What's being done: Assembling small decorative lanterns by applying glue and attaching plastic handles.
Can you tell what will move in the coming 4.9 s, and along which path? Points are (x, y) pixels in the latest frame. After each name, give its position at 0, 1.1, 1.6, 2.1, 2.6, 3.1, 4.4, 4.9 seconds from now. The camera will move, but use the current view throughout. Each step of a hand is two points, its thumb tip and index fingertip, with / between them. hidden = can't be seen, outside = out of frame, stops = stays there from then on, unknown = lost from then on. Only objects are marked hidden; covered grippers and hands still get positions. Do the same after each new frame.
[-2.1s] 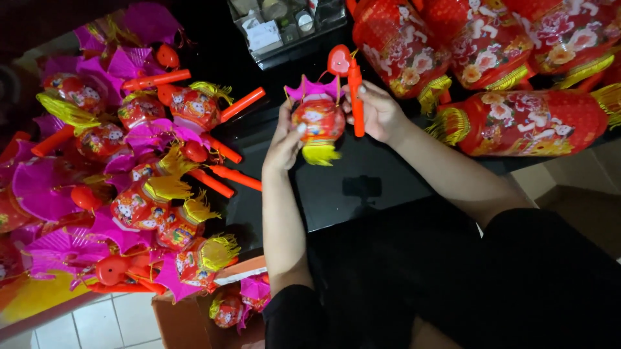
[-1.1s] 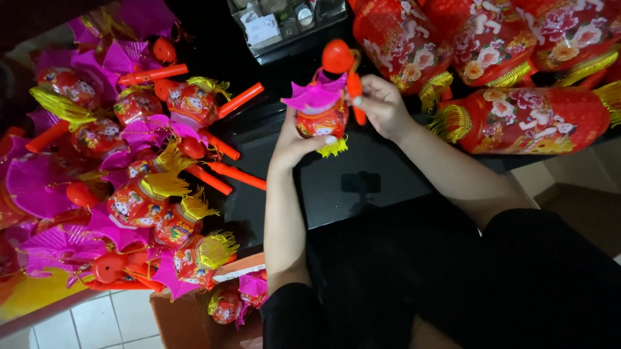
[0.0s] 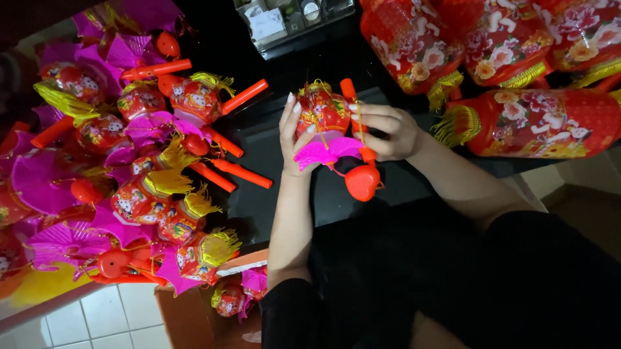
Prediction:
small red lantern with pink roof: (323, 121) (325, 117) (353, 140) (343, 124) (346, 114) (354, 115) (314, 120) (313, 119)
orange-red plastic handle tube: (357, 118) (373, 119) (373, 93) (388, 103) (389, 98) (400, 86) (364, 115) (365, 113)
left hand: (335, 153)/(314, 117) (305, 121)/(325, 105) (331, 138)/(339, 129) (342, 143)/(340, 108) (353, 151)/(351, 138) (310, 117)/(305, 93) (292, 112)/(300, 96) (293, 112)/(299, 96)
right hand: (361, 146)/(359, 139) (359, 107)/(352, 96) (354, 109)/(345, 96) (352, 106)/(364, 96) (365, 89)/(373, 83) (368, 87)/(377, 77) (356, 100)/(345, 89) (356, 101)/(345, 88)

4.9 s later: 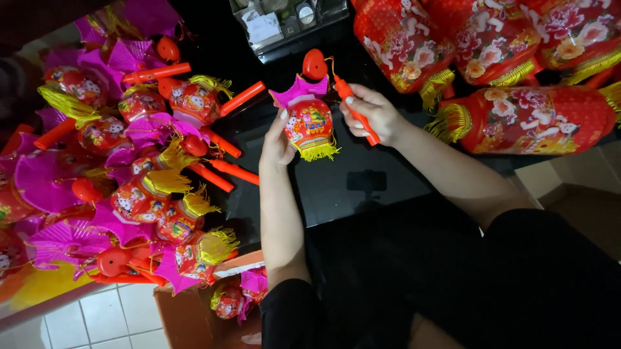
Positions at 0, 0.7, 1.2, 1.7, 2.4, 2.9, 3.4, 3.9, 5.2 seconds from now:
small red lantern with pink roof: (308, 120) (310, 119) (311, 120) (314, 117) (324, 142) (327, 162) (338, 186) (308, 160) (288, 132)
orange-red plastic handle tube: (358, 113) (357, 112) (357, 114) (354, 112) (361, 133) (365, 151) (368, 159) (365, 135) (357, 122)
left hand: (288, 113)/(294, 98) (290, 111)/(296, 96) (291, 114)/(295, 97) (298, 117)/(300, 96) (343, 166)/(325, 130) (359, 178)/(325, 132) (340, 201)/(343, 201) (316, 169)/(291, 149) (349, 112)/(352, 103)
right hand: (349, 101)/(338, 90) (347, 100)/(338, 91) (347, 99)/(336, 94) (344, 99)/(338, 88) (354, 134)/(345, 108) (353, 154)/(350, 137) (370, 201)/(369, 200) (360, 130)/(354, 101) (358, 119)/(354, 98)

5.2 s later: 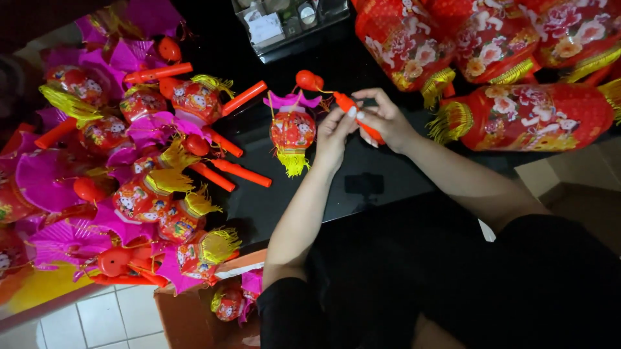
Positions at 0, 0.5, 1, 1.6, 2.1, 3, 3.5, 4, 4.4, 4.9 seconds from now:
small red lantern with pink roof: (292, 130) (282, 134) (279, 135) (276, 136) (274, 137) stops
orange-red plastic handle tube: (361, 119) (353, 112) (358, 115) (358, 114) (356, 110) (351, 117) (352, 117) (355, 118) (352, 119) (336, 142)
left hand: (353, 110)/(356, 101) (328, 107)/(331, 95) (328, 105)/(333, 93) (323, 106)/(329, 95) (320, 104)/(325, 93) (319, 106)/(326, 102) (316, 104)/(322, 106) (319, 105)/(324, 103) (310, 103)/(318, 101) (300, 93)/(316, 96)
right hand: (362, 116)/(358, 96) (363, 110)/(360, 105) (361, 122)/(363, 111) (360, 124)/(371, 127) (368, 115)/(375, 121) (361, 123)/(362, 119) (360, 125)/(363, 115) (358, 128)/(367, 127) (357, 129)/(362, 119) (348, 147)/(335, 149)

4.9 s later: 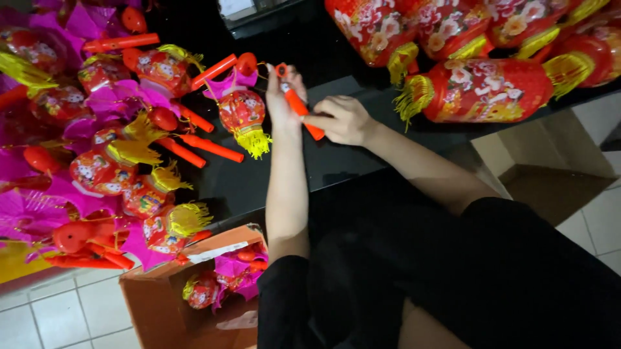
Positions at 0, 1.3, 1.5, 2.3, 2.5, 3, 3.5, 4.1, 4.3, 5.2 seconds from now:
small red lantern with pink roof: (241, 110) (239, 109) (238, 110) (237, 111) (239, 112) (234, 111) (232, 110) stops
orange-red plastic handle tube: (305, 114) (303, 72) (297, 76) (311, 65) (326, 66) (308, 96) (308, 93) (311, 85) (315, 78) (291, 78)
blue and white battery: (285, 88) (300, 83) (298, 88) (299, 70) (299, 65) stops
blue and white battery: hidden (289, 79) (288, 81) (299, 78) (302, 77) (302, 77) (302, 77) (302, 77) (302, 77) hidden
left hand: (269, 66)/(286, 70) (273, 69)/(281, 64) (270, 71)/(279, 63) (280, 67)/(282, 64) (287, 69)/(285, 62) (267, 70)/(273, 60) (275, 73)/(276, 63) (274, 70)/(277, 69) (279, 69)/(279, 64) (258, 73)/(257, 64)
right hand: (316, 116)/(303, 118) (296, 91)/(298, 64) (299, 93)/(294, 52) (306, 68)/(305, 53) (306, 70)/(305, 54) (291, 88)/(292, 87) (295, 88)/(293, 78) (298, 82)/(305, 76) (306, 75)/(314, 80) (297, 81)/(297, 74)

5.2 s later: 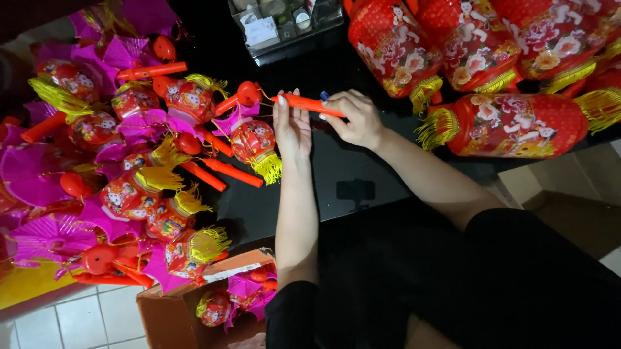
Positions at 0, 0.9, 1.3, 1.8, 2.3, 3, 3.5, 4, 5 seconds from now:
small red lantern with pink roof: (252, 140) (252, 140) (254, 140) (253, 140) (253, 141) (255, 141) (256, 140) (260, 136) (266, 234)
orange-red plastic handle tube: (315, 107) (319, 108) (319, 107) (316, 106) (316, 107) (316, 103) (326, 112) (324, 102) (262, 196)
left hand: (282, 101)/(282, 91) (293, 99)/(288, 85) (296, 99)/(294, 90) (293, 98)/(292, 88) (300, 102)/(296, 91) (305, 100)/(303, 92) (306, 99)/(303, 86) (311, 100)/(312, 87) (269, 243)/(228, 238)
right hand: (322, 112)/(322, 106) (321, 114)/(322, 105) (321, 117)/(325, 104) (322, 109)/(322, 107) (322, 110)/(319, 107) (324, 110)/(324, 103) (326, 107)/(318, 102) (324, 116)/(321, 108) (261, 203)/(246, 189)

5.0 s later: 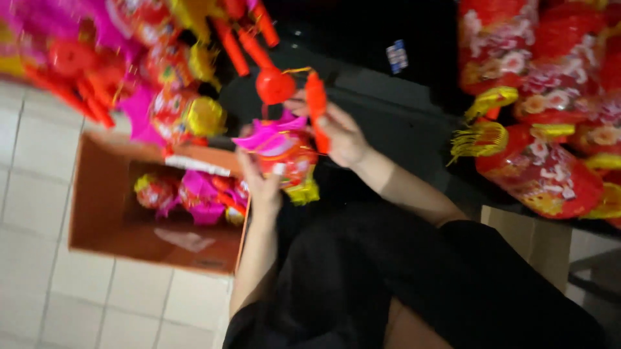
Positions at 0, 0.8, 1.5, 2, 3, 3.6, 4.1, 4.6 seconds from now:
small red lantern with pink roof: (284, 155) (221, 191) (237, 205) stops
orange-red plastic handle tube: (317, 111) (241, 207) (249, 191) hidden hidden hidden hidden hidden
small red lantern with pink roof: hidden hidden outside outside (382, 6) (427, 10) (412, 11) (419, 4)
left hand: (286, 165)/(245, 138) (226, 197)/(196, 200) (266, 185)/(233, 183) (339, 88)/(307, 42) (371, 43)/outside (378, 39)/outside (393, 50)/(388, 23) (378, 21)/(380, 23)
right hand: (312, 118)/(300, 97) (243, 195)/(226, 174) outside outside/(467, 28) (388, 57)/outside (400, 55)/(439, 10) (379, 72)/(426, 21) (381, 58)/(418, 17)

